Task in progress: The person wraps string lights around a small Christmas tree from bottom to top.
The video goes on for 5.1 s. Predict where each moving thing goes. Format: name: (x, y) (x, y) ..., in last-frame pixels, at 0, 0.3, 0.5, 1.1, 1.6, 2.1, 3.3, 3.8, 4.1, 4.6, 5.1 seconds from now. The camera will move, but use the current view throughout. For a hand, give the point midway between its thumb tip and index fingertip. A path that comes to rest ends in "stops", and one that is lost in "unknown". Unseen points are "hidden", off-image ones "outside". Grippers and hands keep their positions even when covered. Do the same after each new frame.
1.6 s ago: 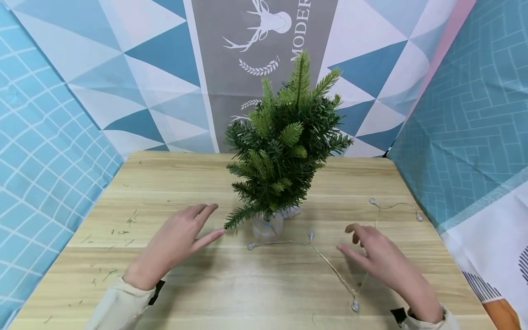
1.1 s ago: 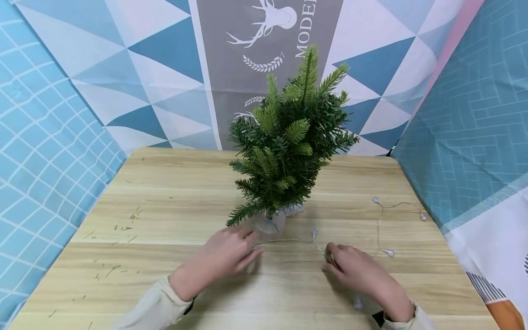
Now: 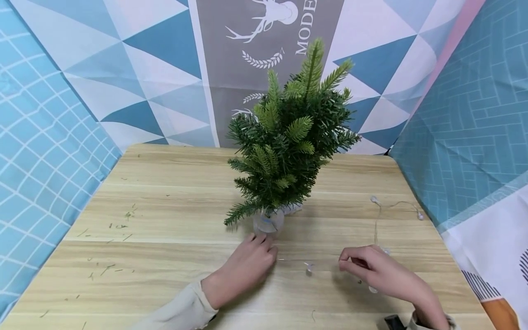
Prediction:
string lights with clear bulbs: (334, 264) (351, 258) (356, 256) (339, 230) (346, 205) (374, 192) (412, 203) (417, 247) (419, 277) (413, 220) (413, 201)
small artificial Christmas tree: (286, 145) (286, 145) (286, 145) (286, 145) (286, 145) (286, 145) (285, 146) (284, 147) (284, 147) (284, 147) (272, 151)
left hand: (263, 257) (257, 259) (249, 246) (232, 202) (226, 174) (252, 181) (265, 201) (263, 201) (262, 204) (252, 200) (247, 209)
right hand: (338, 271) (360, 267) (368, 267) (365, 245) (371, 222) (404, 202) (472, 213) unknown

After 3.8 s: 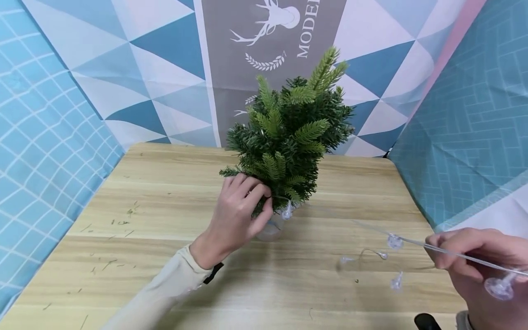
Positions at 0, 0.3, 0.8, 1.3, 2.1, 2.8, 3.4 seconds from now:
string lights with clear bulbs: (412, 242) (413, 271) (410, 219) (410, 200) (380, 165) (337, 128) (323, 67)
small artificial Christmas tree: (285, 146) (285, 146) (285, 146) (273, 149) (270, 156) stops
left hand: (264, 198) (263, 201) (254, 197) (249, 205) (212, 200) (207, 78) (266, 38)

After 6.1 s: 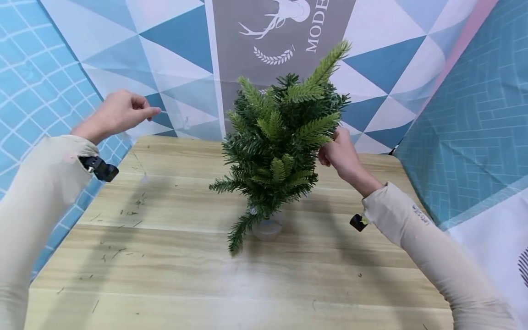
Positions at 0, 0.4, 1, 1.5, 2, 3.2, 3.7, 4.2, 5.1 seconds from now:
string lights with clear bulbs: (206, 124) (204, 128) (175, 152) (173, 150) (178, 139) (203, 155) (206, 179) (229, 211) (215, 179)
left hand: (147, 114) (158, 118) (138, 140) (131, 133) (140, 124) (176, 117) (199, 110) (211, 105) (193, 165)
right hand: (312, 137) (316, 153) (316, 161) (311, 166) (320, 170) (200, 203) (204, 251) (242, 280) (258, 227)

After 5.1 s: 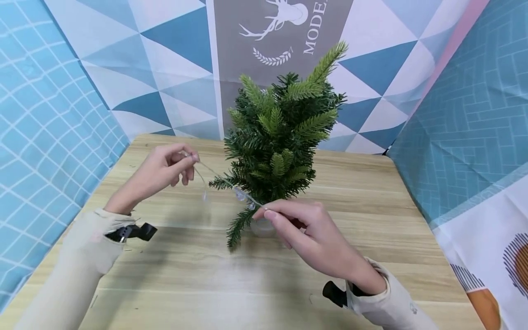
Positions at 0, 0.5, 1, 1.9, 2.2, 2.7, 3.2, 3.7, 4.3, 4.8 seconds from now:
string lights with clear bulbs: (216, 174) (249, 164) (301, 169) (323, 185) (331, 188) (334, 172) (340, 186) (348, 177) (324, 171) (317, 174)
left hand: (193, 162) (212, 125) (210, 145) (240, 181) (259, 189) (278, 189) (287, 201) (273, 197) (216, 154) (204, 95)
right hand: (259, 219) (314, 209) (464, 207) outside outside outside (523, 136) (477, 117) (425, 105) (381, 82)

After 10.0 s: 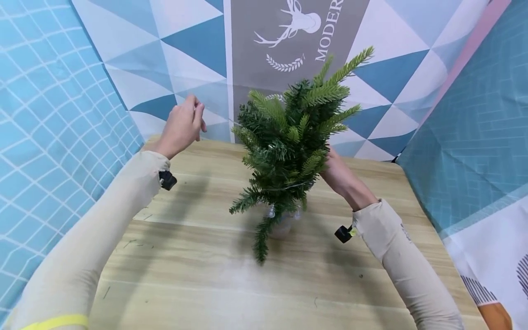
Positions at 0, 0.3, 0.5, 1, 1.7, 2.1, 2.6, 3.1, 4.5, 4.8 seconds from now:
string lights with clear bulbs: (289, 187) (291, 188) (290, 188) (284, 188) (215, 157) (229, 168) (246, 186) (267, 192) (299, 184) (296, 180)
left hand: (197, 109) (202, 128) (191, 132) (159, 113) (133, 124) (161, 148) (240, 217) (252, 195) (274, 185) (270, 182)
right hand: (301, 143) (303, 151) (314, 163) (322, 167) (335, 179) (261, 199) (239, 211) (271, 210) (394, 160) (371, 151)

